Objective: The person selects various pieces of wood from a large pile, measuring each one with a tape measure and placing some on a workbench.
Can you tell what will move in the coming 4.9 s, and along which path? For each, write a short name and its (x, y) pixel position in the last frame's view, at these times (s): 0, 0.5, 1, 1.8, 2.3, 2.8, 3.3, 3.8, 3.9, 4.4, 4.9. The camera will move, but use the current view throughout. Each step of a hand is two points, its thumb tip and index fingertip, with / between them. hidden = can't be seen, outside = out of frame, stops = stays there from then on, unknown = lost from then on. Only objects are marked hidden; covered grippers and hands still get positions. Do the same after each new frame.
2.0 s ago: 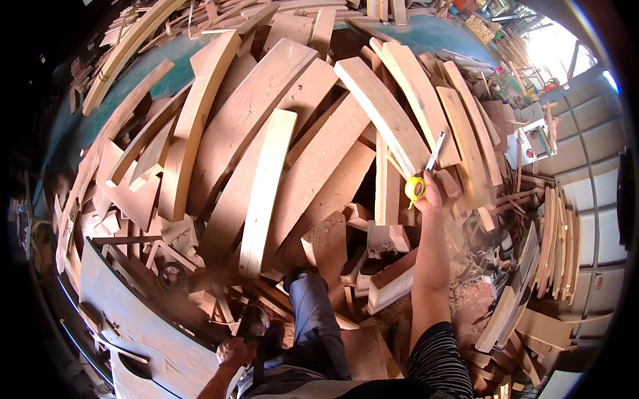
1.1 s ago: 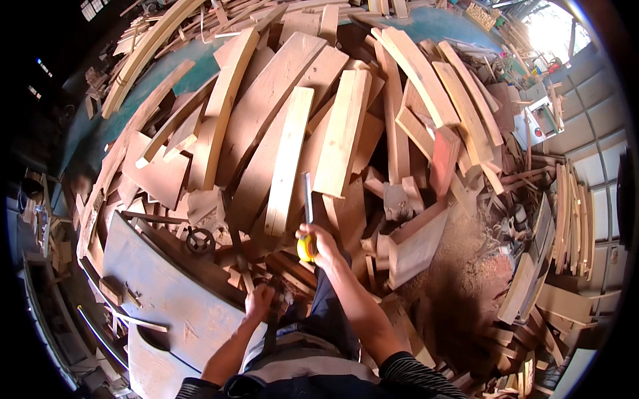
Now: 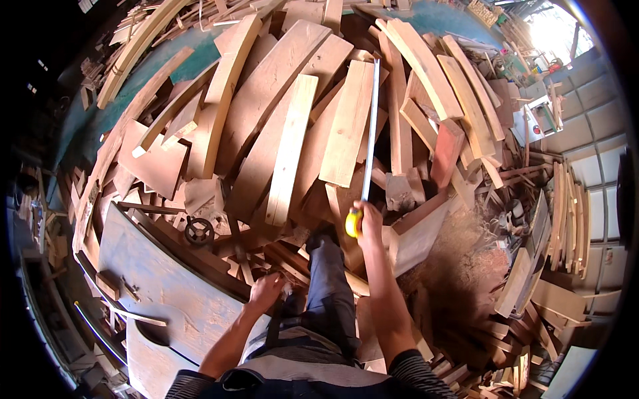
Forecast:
yellow tape measure: (354, 222) (331, 212) (335, 211) (292, 300) (276, 305) (278, 308) (272, 316) (257, 313) (254, 309) (255, 284) (257, 289)
short pale wooden plank: (348, 123) (348, 123) (348, 123) (348, 123) (347, 117) (339, 124) (332, 187) (413, 327) (428, 351) (454, 398) outside
left hand: (284, 280)/(279, 280) (273, 297)/(268, 297) (273, 297)/(268, 296) (287, 270)/(298, 274) (269, 282)/(280, 288) (273, 285)/(284, 293) (268, 292)/(280, 298) (259, 290)/(263, 296) (259, 287)/(262, 293) (268, 270)/(265, 274) (271, 275)/(266, 280)
right hand: (362, 203)/(359, 204) (337, 193)/(335, 193) (339, 192)/(337, 193) (294, 278)/(287, 278) (348, 178)/(356, 173) (354, 173)/(355, 170) (359, 221)/(358, 217) (380, 296)/(377, 291) (388, 314)/(387, 307) (410, 368)/(410, 363) outside

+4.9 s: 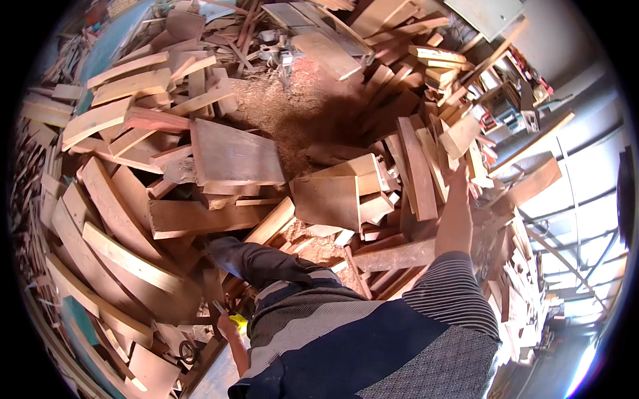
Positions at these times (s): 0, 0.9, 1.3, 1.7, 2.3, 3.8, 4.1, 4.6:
yellow tape measure: (238, 323) (248, 322) (260, 322) (256, 320) (245, 317) (208, 272) (238, 246) (290, 242)
short pale wooden plank: (459, 137) hidden hidden hidden hidden (446, 143) stops
thick pale wooden beam: (97, 121) (97, 121) (91, 121) (90, 122) (94, 161) (141, 207) stops
left hand: (223, 308)/(231, 313) (229, 317)/(239, 320) (243, 321)/(246, 323) (242, 320)/(249, 323) (233, 316)/(237, 318) (188, 266)/(198, 265) (147, 252)/(154, 248) (136, 203)/(136, 216)
right hand: (458, 153)/(448, 155) (146, 148)/(146, 138) (127, 112)/(128, 90) (122, 122)/(122, 104) (110, 186)/(115, 192) (194, 260)/(193, 268) (240, 247)/(240, 249) (278, 237)/(277, 238)

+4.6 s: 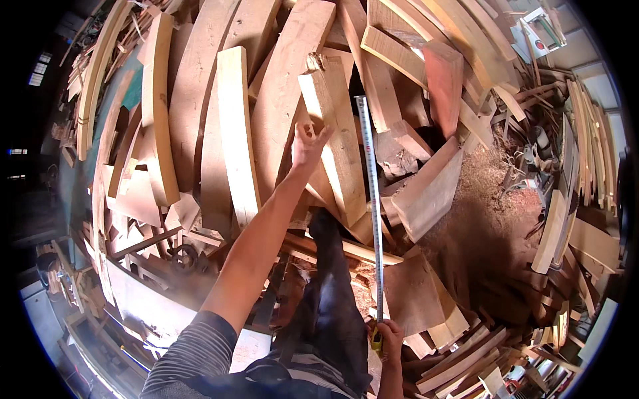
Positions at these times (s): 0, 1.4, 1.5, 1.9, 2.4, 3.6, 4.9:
yellow tape measure: (377, 342) (378, 350) (377, 346) (377, 339) (388, 377) outside outside
thick pale wooden beam: (333, 140) (243, 307) (248, 305) (254, 300) (245, 330) outside (257, 395)
left hand: (331, 127)/(310, 126) (169, 288)/(181, 256) (173, 286)/(185, 256) (177, 286)/(188, 251) (181, 327)/(197, 269) outside outside/(243, 396)
right hand: (378, 326)/(376, 324) (373, 338)/(371, 332) (372, 333)/(371, 327) (373, 327)/(373, 319) (393, 367)/(387, 363) outside/(390, 386) outside/(271, 395)

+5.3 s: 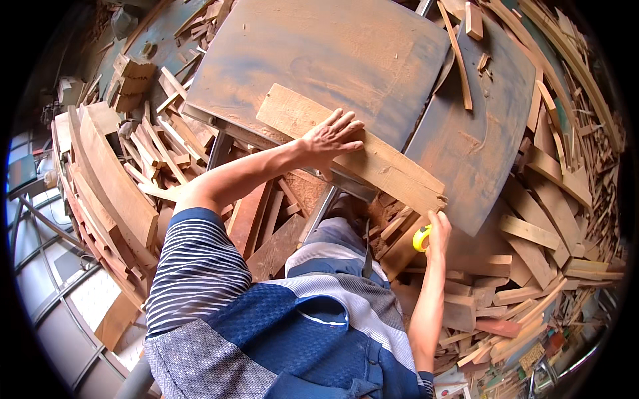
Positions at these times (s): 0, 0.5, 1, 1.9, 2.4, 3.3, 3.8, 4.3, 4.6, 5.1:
yellow tape measure: (422, 238) (405, 241) (383, 265) (374, 261) (430, 242) (433, 220) (408, 212) (407, 211) (398, 208) (402, 212)
thick pale wooden beam: (351, 150) (337, 154) (339, 152) (335, 150) (335, 150) (337, 151) (332, 150) (332, 149) (323, 145) (324, 143)
left hand: (331, 177)/(363, 143) (320, 167)/(332, 136) (332, 176)/(340, 144) (366, 244)/(372, 237) (239, 92)/(234, 100) (245, 90)/(240, 89) (244, 90)/(238, 89) (245, 90)/(243, 93) (235, 88)/(234, 91) (233, 84)/(232, 84)
right hand: (433, 212)/(435, 214) (413, 214)/(419, 208) (386, 243)/(380, 234) (363, 238)/(377, 210) (430, 220)/(431, 221) (434, 202)/(436, 200) (416, 193)/(418, 198) (414, 191)/(424, 191) (404, 187)/(412, 186) (404, 189)/(413, 189)

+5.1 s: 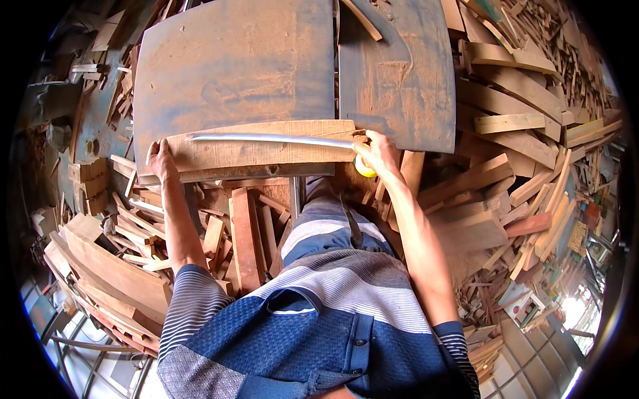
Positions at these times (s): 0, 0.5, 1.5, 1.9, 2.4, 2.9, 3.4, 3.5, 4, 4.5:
yellow tape measure: (365, 166) (355, 170) (387, 257) (385, 256) (383, 255) (382, 251) (385, 252) (386, 251) (390, 239) (396, 252)
thick pale wooden beam: (263, 145) (262, 142) (259, 100) (258, 61) (258, 46) (261, 33) (254, 14) (253, 18) (250, 66) (268, 89)
sliding metal saw table: (238, 74) (238, 74) (231, 45) (233, 14) (234, 3) outside outside outside (237, 5) (258, 20)
left hand: (164, 139)/(164, 140) (245, 154)/(231, 120) (284, 119)/(276, 85) (285, 76)/(276, 43) (284, 58)/(277, 28) (285, 45)/(279, 15) (285, 25)/outside (283, 28)/(279, 0) (261, 84)/(259, 45) (265, 117)/(267, 69)
right hand: (354, 144)/(365, 139) (353, 149)/(362, 132) (391, 249)/(386, 248) (386, 260)/(383, 258) (386, 248)/(384, 244) (389, 236)/(383, 240) (390, 238)/(387, 241) (391, 237)/(388, 240) (394, 224)/(387, 222) (381, 224)/(379, 224)

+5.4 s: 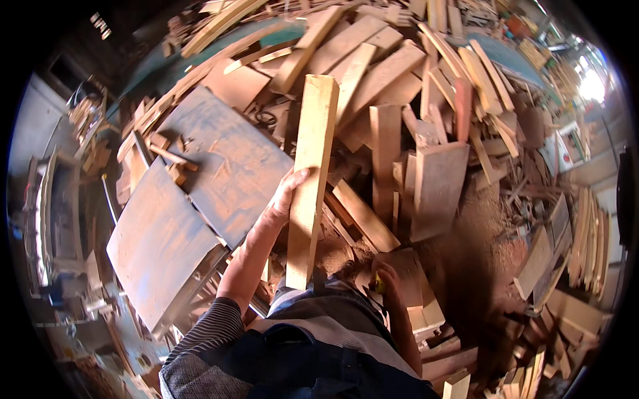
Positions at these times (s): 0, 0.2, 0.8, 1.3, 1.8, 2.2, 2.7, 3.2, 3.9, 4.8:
yellow tape measure: (378, 283) (389, 289) (374, 296) (362, 300) (351, 306) (345, 317) (337, 345) (401, 384) hidden (400, 288)
thick pale wooden beam: (312, 180) (335, 169) (337, 167) (346, 188) (348, 215) (385, 271) (478, 374) outside (467, 381) (467, 381)
left hand: (304, 171)/(317, 168) (312, 156)/(335, 155) (306, 143)/(350, 141) (317, 150)/(356, 154) (336, 171)/(364, 173) (337, 185)/(370, 195) (467, 285)/(462, 301) (438, 365)/(437, 359) (364, 268)/(364, 273) (318, 171)/(314, 169)
right hand: (381, 274)/(377, 265) (390, 276)/(387, 268) (385, 288)/(380, 278) (373, 291)/(373, 283) (366, 293)/(364, 282) (369, 303)/(350, 296) (357, 344)/(357, 325) (410, 398)/(414, 384) (368, 270)/(376, 253) (383, 281)/(379, 283)

